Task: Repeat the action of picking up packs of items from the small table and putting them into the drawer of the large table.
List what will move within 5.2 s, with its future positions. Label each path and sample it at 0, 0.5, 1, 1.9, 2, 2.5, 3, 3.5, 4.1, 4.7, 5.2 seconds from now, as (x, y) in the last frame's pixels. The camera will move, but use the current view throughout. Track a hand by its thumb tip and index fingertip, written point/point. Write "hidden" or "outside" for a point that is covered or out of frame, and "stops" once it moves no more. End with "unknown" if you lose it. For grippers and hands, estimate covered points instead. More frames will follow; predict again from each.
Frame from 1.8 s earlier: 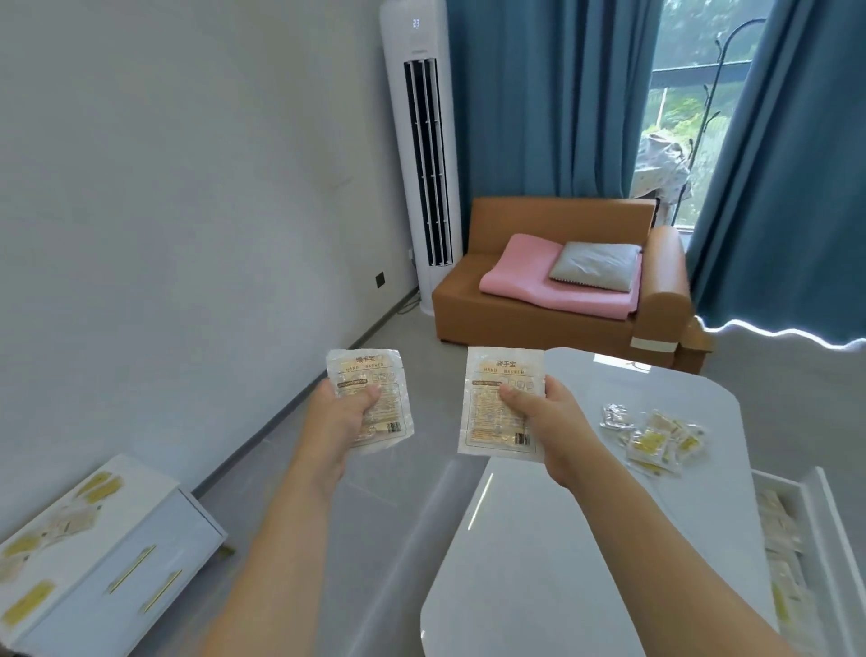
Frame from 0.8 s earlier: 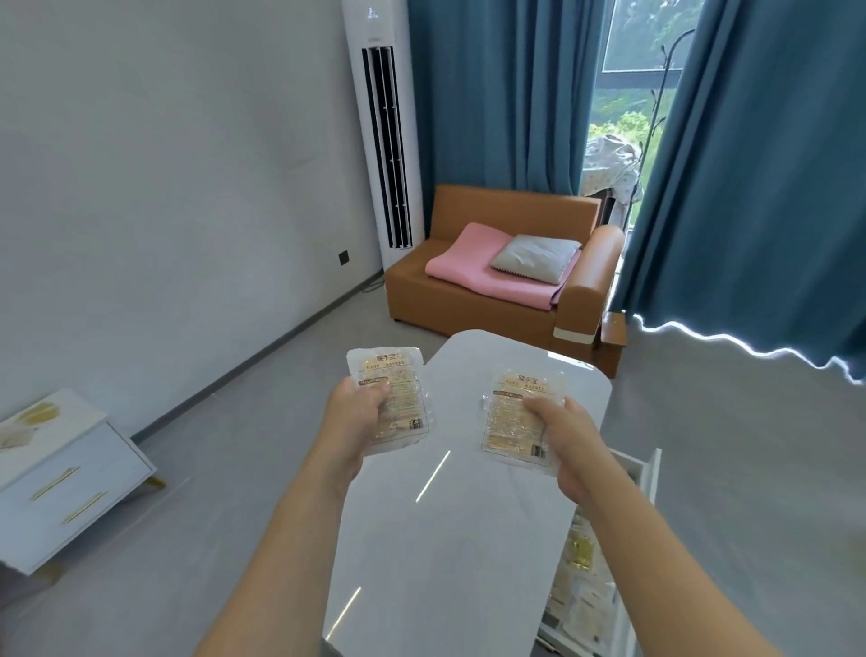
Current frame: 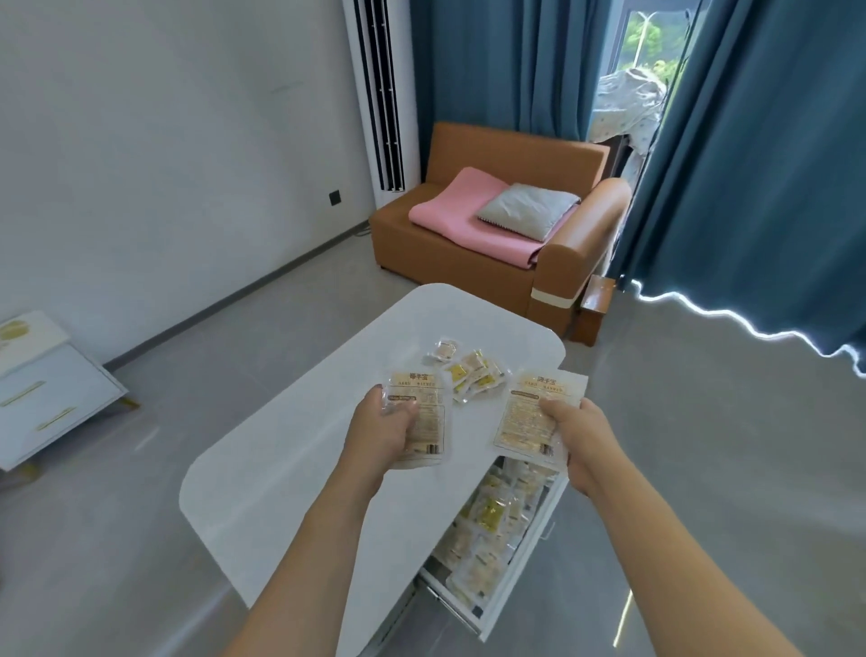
beige printed packet: (421, 417) (498, 497) (504, 538) (501, 542) (501, 542) (501, 542) hidden hidden hidden hidden hidden
white-edged beige packet: (539, 417) (538, 467) (528, 484) (524, 477) (524, 477) (524, 477) hidden hidden hidden hidden hidden
left hand: (411, 399)/(410, 396) (494, 487)/(494, 487) (501, 538)/(493, 530) (493, 469)/(483, 461) (493, 443)/(482, 430) (446, 320)/(433, 286) (216, 306)/(203, 266) outside outside outside outside
right hand: (542, 401)/(543, 393) (543, 457)/(550, 451) (533, 474)/(539, 472) (530, 446)/(536, 425) (533, 423)/(542, 398) (541, 333)/(556, 288) (333, 329)/(350, 277) (9, 315)/(42, 271) outside outside outside

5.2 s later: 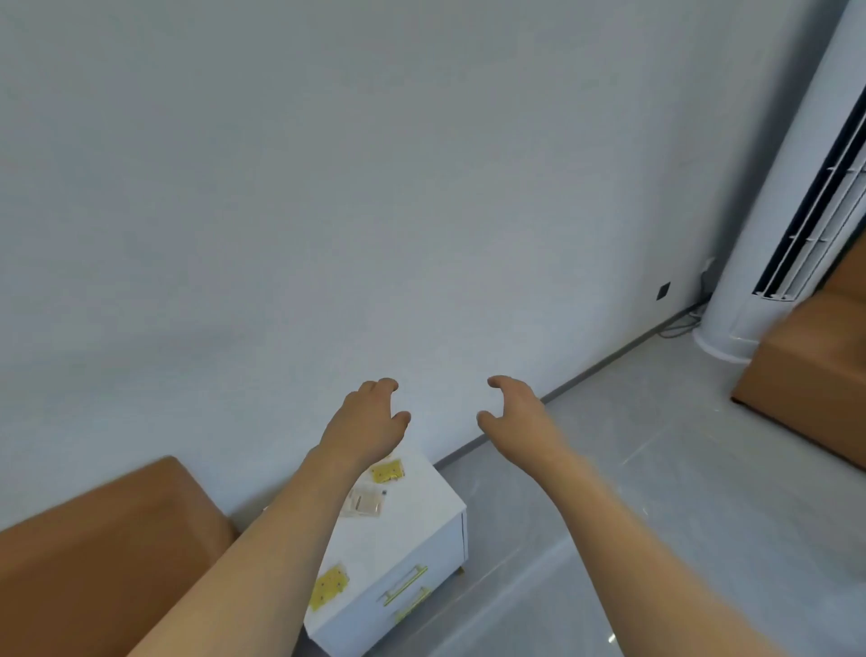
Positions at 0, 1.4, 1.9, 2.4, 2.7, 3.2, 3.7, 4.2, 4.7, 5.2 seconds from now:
yellow patterned packet bunch: (327, 587) hidden (313, 525) (312, 533) (311, 533) (271, 411) (347, 333) (494, 386) (732, 467) outside
beige printed packet bunch: (363, 501) (354, 495) (352, 493) (346, 496) (342, 487) (340, 410) (457, 359) (613, 419) outside outside
left hand: (403, 409)/(394, 380) (324, 549)/(332, 534) (307, 519)/(318, 513) (312, 538)/(309, 521) (304, 537)/(306, 527) (280, 414)/(287, 405) (354, 325)/(349, 313) (494, 368)/(486, 353) (705, 432)/(685, 407) outside
right hand: (484, 410)/(491, 376) (359, 507)/(375, 484) (365, 504)/(370, 503) (349, 505)/(353, 492) (350, 501)/(350, 477) (343, 411)/(343, 396) (462, 359)/(457, 348) (607, 417)/(623, 402) outside outside

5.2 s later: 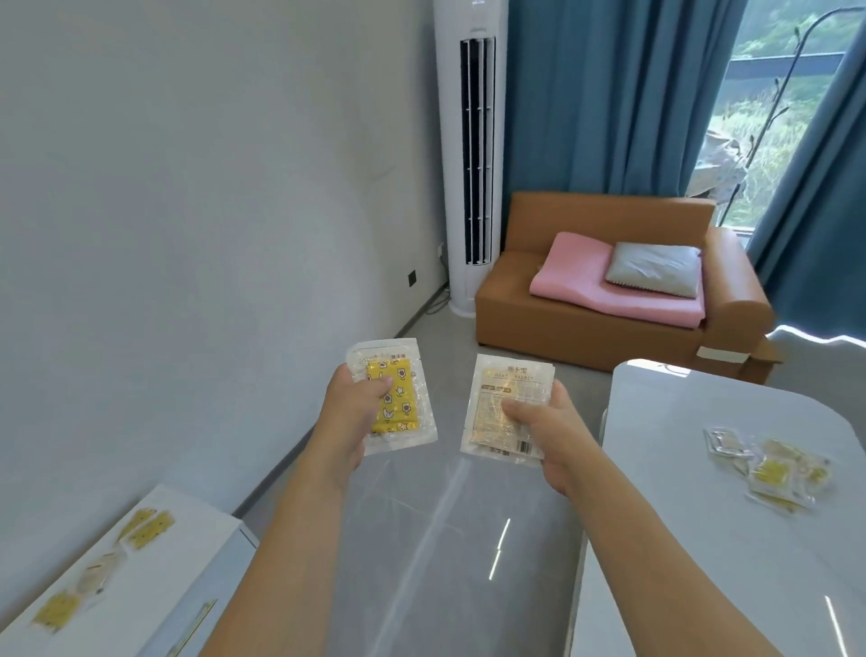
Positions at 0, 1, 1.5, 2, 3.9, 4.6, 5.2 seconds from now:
yellow patterned packet bunch: (392, 396) outside outside outside outside stops
beige printed packet bunch: (507, 409) outside outside outside outside outside outside
left hand: (389, 379)/(380, 363) (865, 486)/(828, 457) outside outside outside outside outside
right hand: (501, 407)/(518, 380) outside outside outside outside outside outside

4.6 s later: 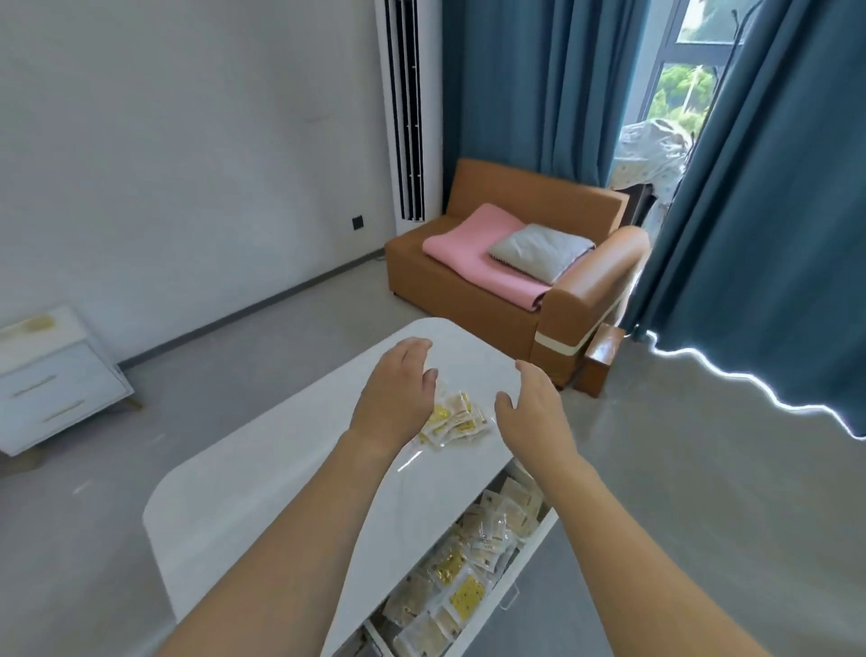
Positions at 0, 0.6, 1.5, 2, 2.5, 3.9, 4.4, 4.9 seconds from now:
left hand: (432, 368)/(427, 341) (193, 331)/(198, 298) outside outside outside outside (4, 337)/outside (0, 339)/outside
right hand: (505, 392)/(520, 360) (273, 363)/(301, 321) outside outside outside (24, 319)/(46, 326) (41, 328)/(64, 333) (35, 319)/(44, 323)

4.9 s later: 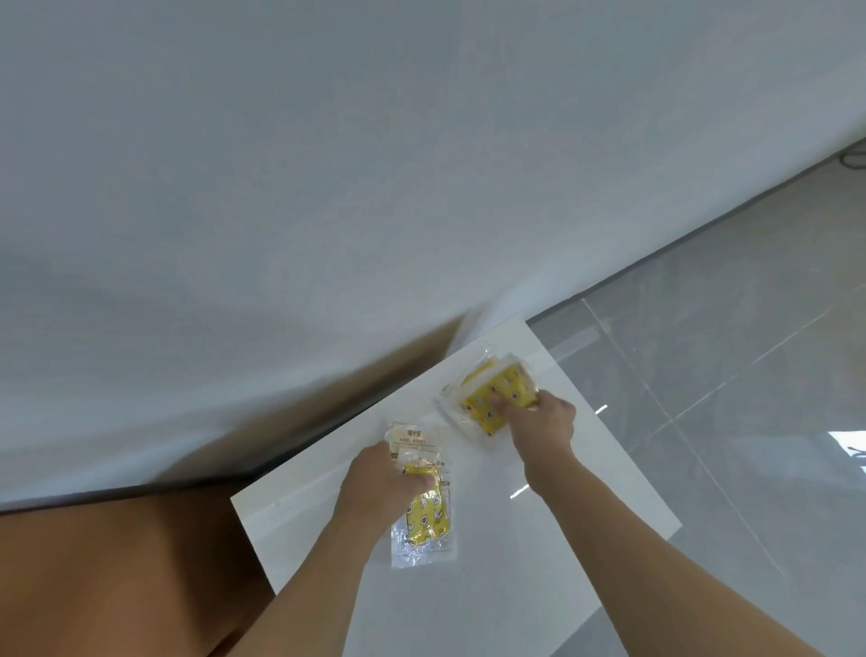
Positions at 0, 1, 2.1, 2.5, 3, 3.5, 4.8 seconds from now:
yellow and beige packet bunch: (422, 499) (602, 526) hidden hidden hidden hidden hidden
pair of yellow patterned packets: (497, 396) (704, 488) hidden hidden hidden hidden hidden
left hand: (432, 478)/(413, 467) (661, 553)/(649, 497) unknown
right hand: (492, 395)/(511, 406) outside/(826, 533) unknown

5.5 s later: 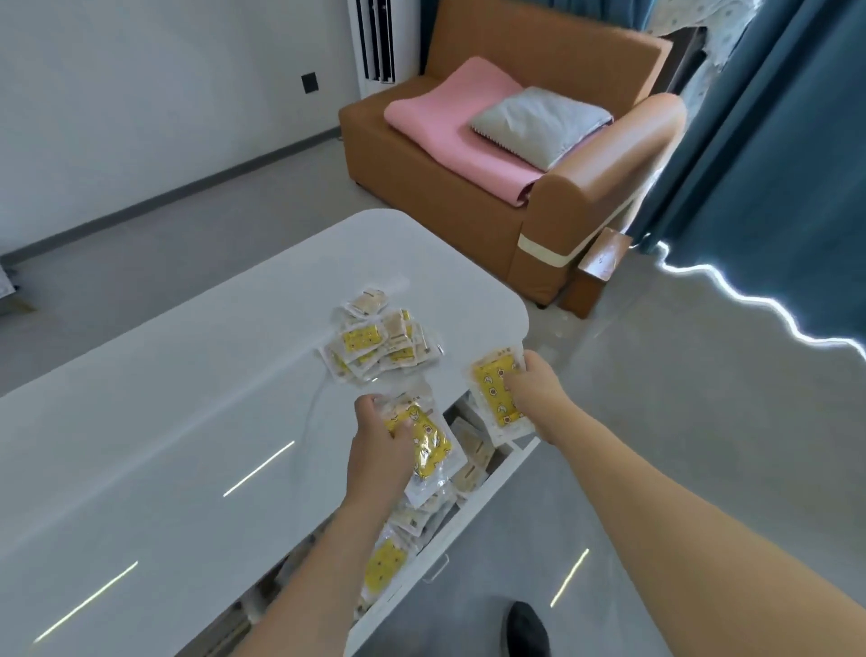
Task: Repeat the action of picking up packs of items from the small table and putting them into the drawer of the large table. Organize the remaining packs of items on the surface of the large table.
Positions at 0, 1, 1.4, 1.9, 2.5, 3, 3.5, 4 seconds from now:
yellow and beige packet bunch: (424, 440) (463, 468) (465, 468) (463, 455) stops
pair of yellow patterned packets: (501, 390) (470, 439) (472, 442) (479, 440) stops
clear-wrapped yellow packet bunch: (361, 339) (361, 339) (361, 339) (361, 339) (361, 339) (368, 343) (369, 346) (372, 368)
clear-wrapped beige packet bunch: (396, 326) (396, 326) (396, 326) (396, 326) (396, 326) (391, 327) (397, 317) (435, 354)
left hand: (400, 416)/(387, 397) (449, 460)/(435, 450) (450, 460)/(435, 449) (430, 424)/(427, 419) (360, 372)/(348, 353) (376, 362)/(358, 346) (365, 358)/(360, 345) (364, 372)/(365, 383)
right hand: (512, 374)/(503, 360) (473, 438)/(470, 420) (478, 441)/(473, 430) (461, 414)/(459, 401) (418, 364)/(416, 345) (385, 331)/(408, 322) (404, 324)/(404, 319) (436, 363)/(441, 338)

